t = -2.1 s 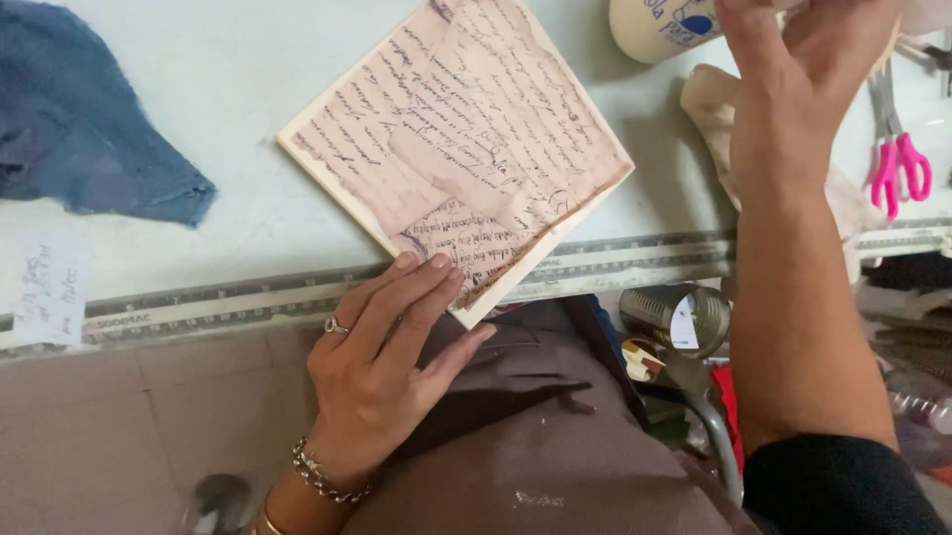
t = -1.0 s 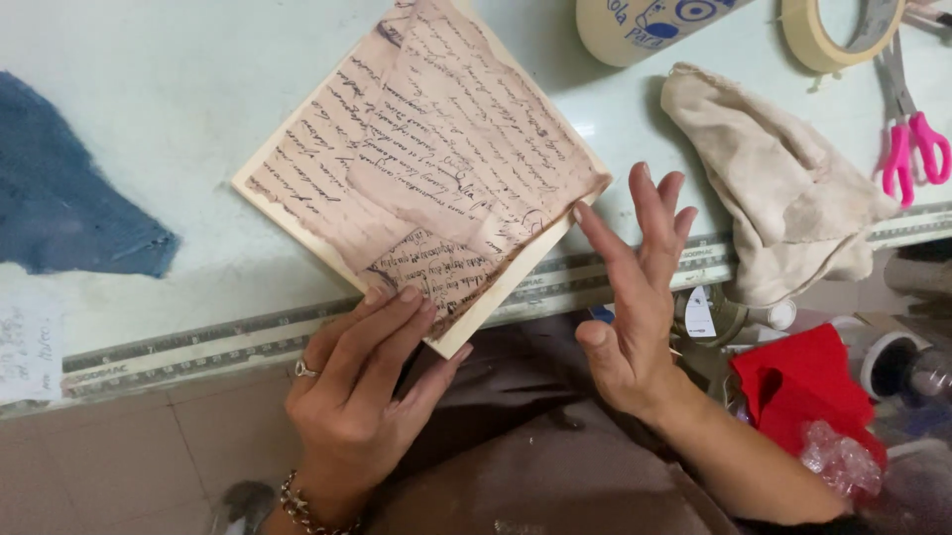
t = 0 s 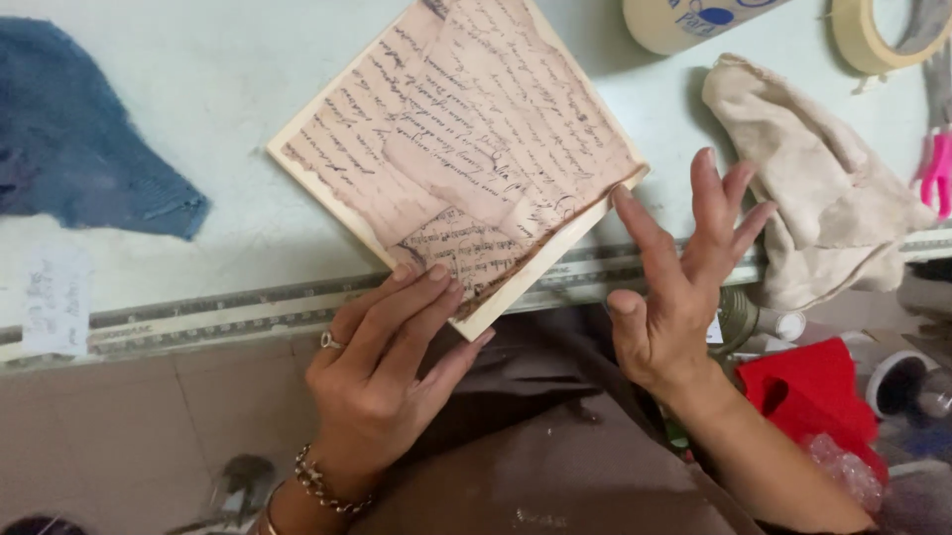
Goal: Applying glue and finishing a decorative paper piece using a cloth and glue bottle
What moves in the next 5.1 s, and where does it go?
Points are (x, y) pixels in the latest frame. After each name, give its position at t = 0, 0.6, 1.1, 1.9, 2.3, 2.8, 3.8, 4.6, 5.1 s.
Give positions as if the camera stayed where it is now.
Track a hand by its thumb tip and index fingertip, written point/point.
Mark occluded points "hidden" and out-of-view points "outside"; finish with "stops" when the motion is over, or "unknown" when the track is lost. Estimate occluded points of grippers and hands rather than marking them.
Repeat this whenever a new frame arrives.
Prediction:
beige cloth: (811, 181) (811, 181) (811, 181) (811, 181) (811, 181) (811, 181) (768, 217) (638, 218) (651, 223)
left hand: (485, 319)/(457, 289) (463, 329)/(447, 291) (472, 322)/(464, 296) (483, 323)/(467, 283) (485, 322)/(468, 284) (484, 326)/(481, 294) (482, 326)/(439, 275) (474, 324)/(438, 276) (474, 336)/(430, 274)
right hand: (618, 309)/(613, 200) (499, 426)/(469, 327) (568, 414)/(516, 331) (632, 281)/(652, 170) (630, 309)/(629, 200) (643, 271)/(708, 136) (635, 184)/(685, 135) (646, 224)/(658, 165) (571, 256)/(561, 228)

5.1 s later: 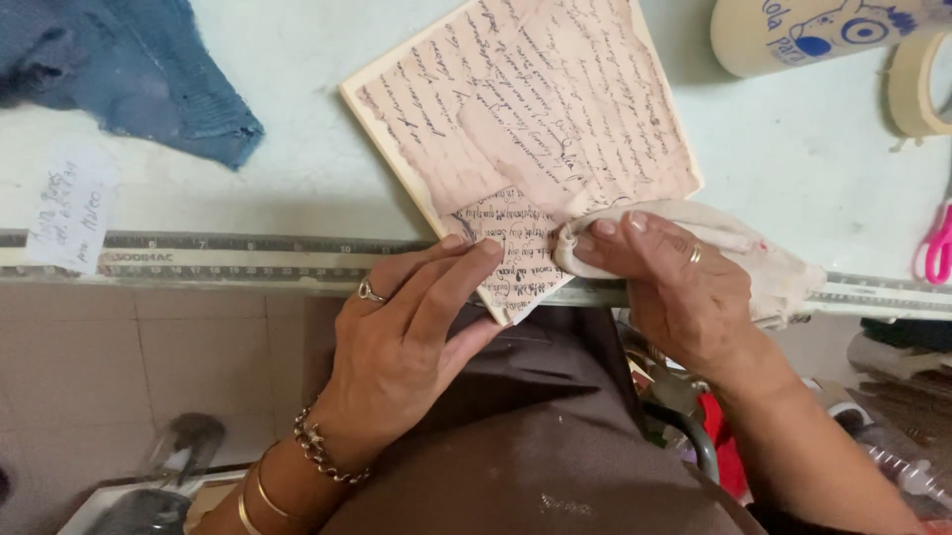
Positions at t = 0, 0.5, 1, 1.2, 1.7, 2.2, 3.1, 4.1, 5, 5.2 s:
square board covered with handwriting-print paper: (521, 137) (514, 141) (503, 142) (503, 142) (508, 141) (524, 137) (532, 136) (578, 148) stops
beige cloth: (692, 238) (672, 246) (656, 260) (652, 263) (710, 288) (692, 297) (550, 386) (456, 394) (497, 349) (499, 355)
left hand: (504, 322)/(490, 249) (501, 314)/(482, 248) (496, 317)/(467, 238) (491, 324)/(465, 239) (532, 326)/(480, 245) (503, 315)/(488, 252) (502, 320)/(491, 257) (505, 323)/(504, 265) (505, 308)/(512, 263) (506, 309)/(513, 266)
right hand: (621, 257)/(629, 225) (595, 269)/(590, 230) (562, 314)/(541, 280) (566, 330)/(534, 296) (780, 266)/(838, 259) (678, 279)/(800, 258) (518, 396)/(549, 325) (449, 402)/(524, 335) (513, 349)/(580, 343) (531, 366)/(612, 360)

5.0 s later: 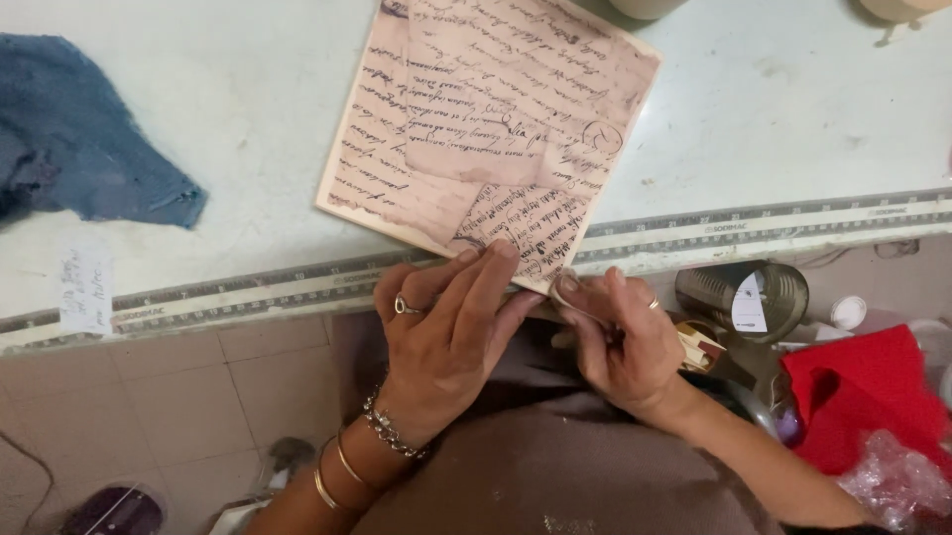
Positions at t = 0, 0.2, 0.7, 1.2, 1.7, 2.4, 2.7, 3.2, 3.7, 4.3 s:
square board covered with handwriting-print paper: (488, 134) (484, 133) (469, 139) (452, 138) stops
beige cloth: (568, 309) (570, 314) (574, 294) (541, 290) (532, 388) (337, 432) (338, 437) (400, 386) (324, 509) (353, 398)
blue rag: (77, 141) (77, 141) (77, 141) (77, 141) (77, 141) outside (3, 185) (12, 214) (40, 221) (40, 221)
left hand: (536, 283)/(507, 251) (539, 282)/(510, 253) (535, 284)/(507, 256) (508, 275)/(501, 249) (554, 416)/(515, 320) (389, 425)/(355, 413) (361, 447)/(358, 406) (387, 380)/(392, 375) (296, 529)/(313, 491) (231, 408)/(267, 374)
right hand: (573, 307)/(618, 274) (594, 314)/(651, 275) (598, 277)/(668, 240) (549, 304)/(560, 265) (566, 377)/(590, 272) (163, 227)/(156, 284) (164, 253)/(162, 290) (194, 258)/(188, 285) (278, 476)/(214, 419) (472, 359)/(456, 343)

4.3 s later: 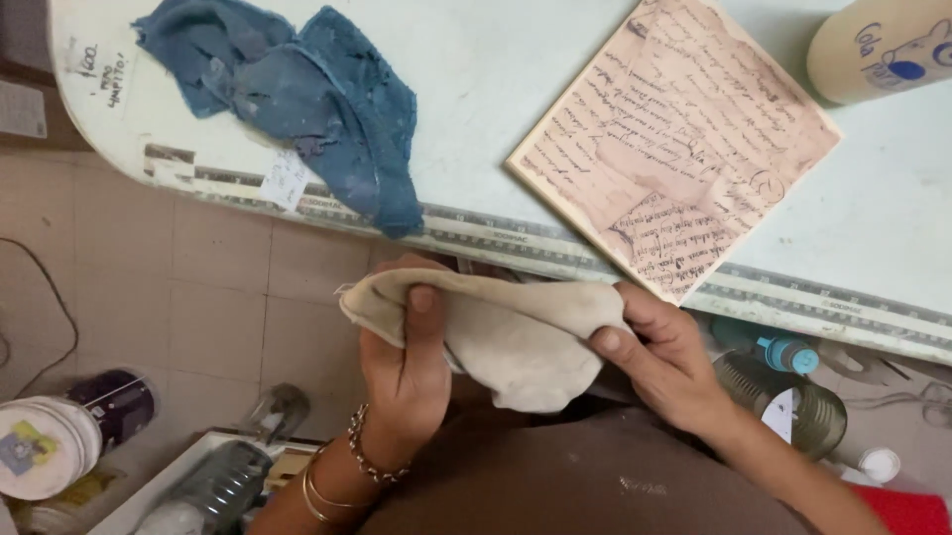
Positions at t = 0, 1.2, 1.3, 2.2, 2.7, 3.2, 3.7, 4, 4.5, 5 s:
square board covered with handwriting-print paper: (672, 146) (664, 136) (661, 135) (662, 138) (654, 135) (654, 134) (660, 135) (655, 138) stops
beige cloth: (498, 330) (776, 213) (749, 201) (743, 274) (644, 216) (634, 249) (661, 190) (628, 227) (628, 169) (691, 145)
left hand: (426, 293)/(445, 282) (581, 235)/(551, 153) (585, 229)/(541, 135) (571, 218)/(533, 132) (562, 222)/(525, 135) (561, 216)/(524, 132) (564, 219)/(528, 133) (560, 215)/(525, 133) (566, 224)/(502, 105) (564, 225)/(494, 101)
right hand: (603, 334)/(581, 321) (766, 217)/(795, 160) (731, 230)/(732, 146) (722, 303)/(731, 252) (669, 224)/(642, 208) (644, 268)/(638, 248) (697, 210)/(650, 182) (626, 250)/(626, 227) (664, 175)/(607, 145) (688, 184)/(670, 168)

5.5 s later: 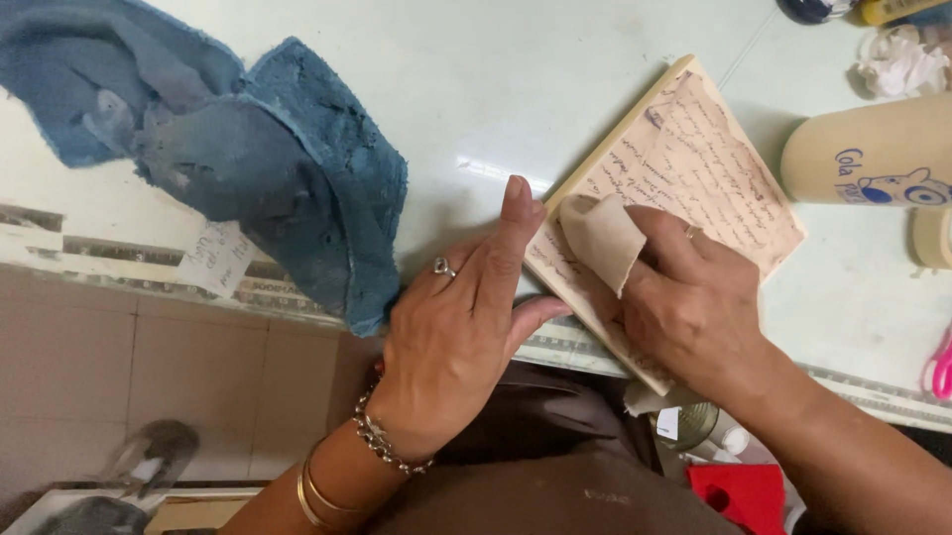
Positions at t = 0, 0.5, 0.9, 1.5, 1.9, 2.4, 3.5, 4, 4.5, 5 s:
beige cloth: (604, 242) (589, 284) (594, 271) (673, 202) (625, 268) (708, 278) (667, 250) (660, 161) (752, 116) (695, 214)
left hand: (570, 310)/(520, 194) (564, 315)/(525, 195) (570, 310)/(523, 194) (578, 307)/(530, 191) (577, 305)/(525, 189) (571, 319)/(535, 209) (679, 323)/(661, 229) (667, 317)/(643, 230) (687, 312)/(641, 215) (670, 270)/(641, 185)
right hand: (642, 260)/(613, 250) (589, 304)/(587, 273) (594, 293)/(581, 265) (689, 238)/(654, 188) (615, 276)/(603, 238) (702, 298)/(707, 271) (682, 282)/(693, 289) (690, 200)/(664, 167) (743, 173)/(736, 79) (713, 244)/(695, 204)

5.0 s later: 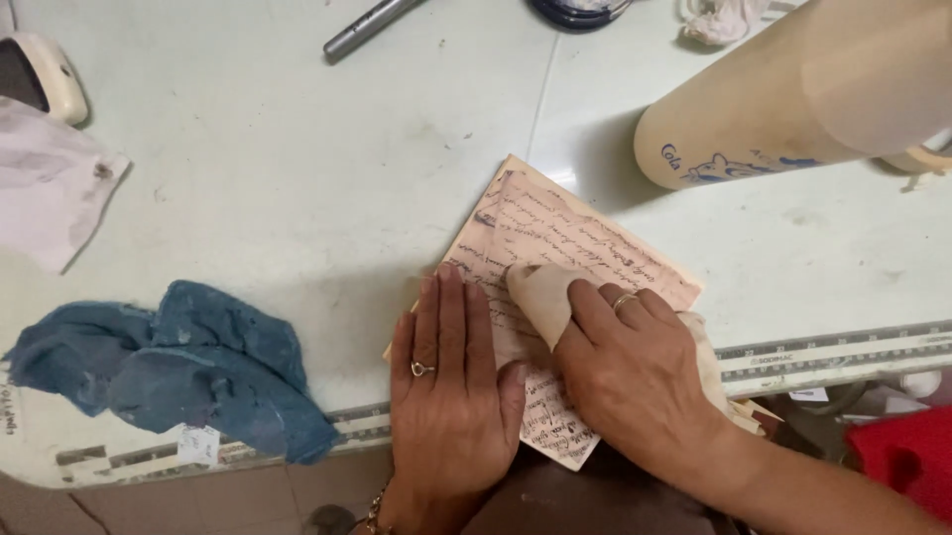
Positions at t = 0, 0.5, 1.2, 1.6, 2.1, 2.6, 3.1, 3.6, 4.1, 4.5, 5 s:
square board covered with handwriting-print paper: (540, 312) (545, 311) (537, 306) (539, 307) (538, 307) (529, 306) (528, 305) (529, 307) (501, 301) (511, 308) (510, 312)
beige cloth: (547, 297) (603, 252) (588, 397) (660, 345) (735, 297) (672, 291) (530, 231) (527, 219) (482, 238) (528, 332) (590, 414)
left hand: (521, 360)/(476, 285) (527, 357)/(479, 284) (545, 364)/(509, 294) (551, 370)/(517, 293) (557, 370)/(517, 292) (593, 403)/(570, 326) (578, 408)/(563, 333) (597, 419)/(522, 324) (515, 401)/(436, 318) (496, 394)/(445, 320) (490, 394)/(439, 324)
right hand: (573, 322)/(544, 288) (622, 298)/(582, 222) (575, 430)/(603, 408) (636, 351)/(633, 310) (723, 303)/(733, 279) (640, 288)/(664, 318) (552, 275)/(517, 213) (555, 245)/(540, 228) (519, 253)/(463, 220) (544, 354)/(554, 340) (617, 424)/(594, 414)

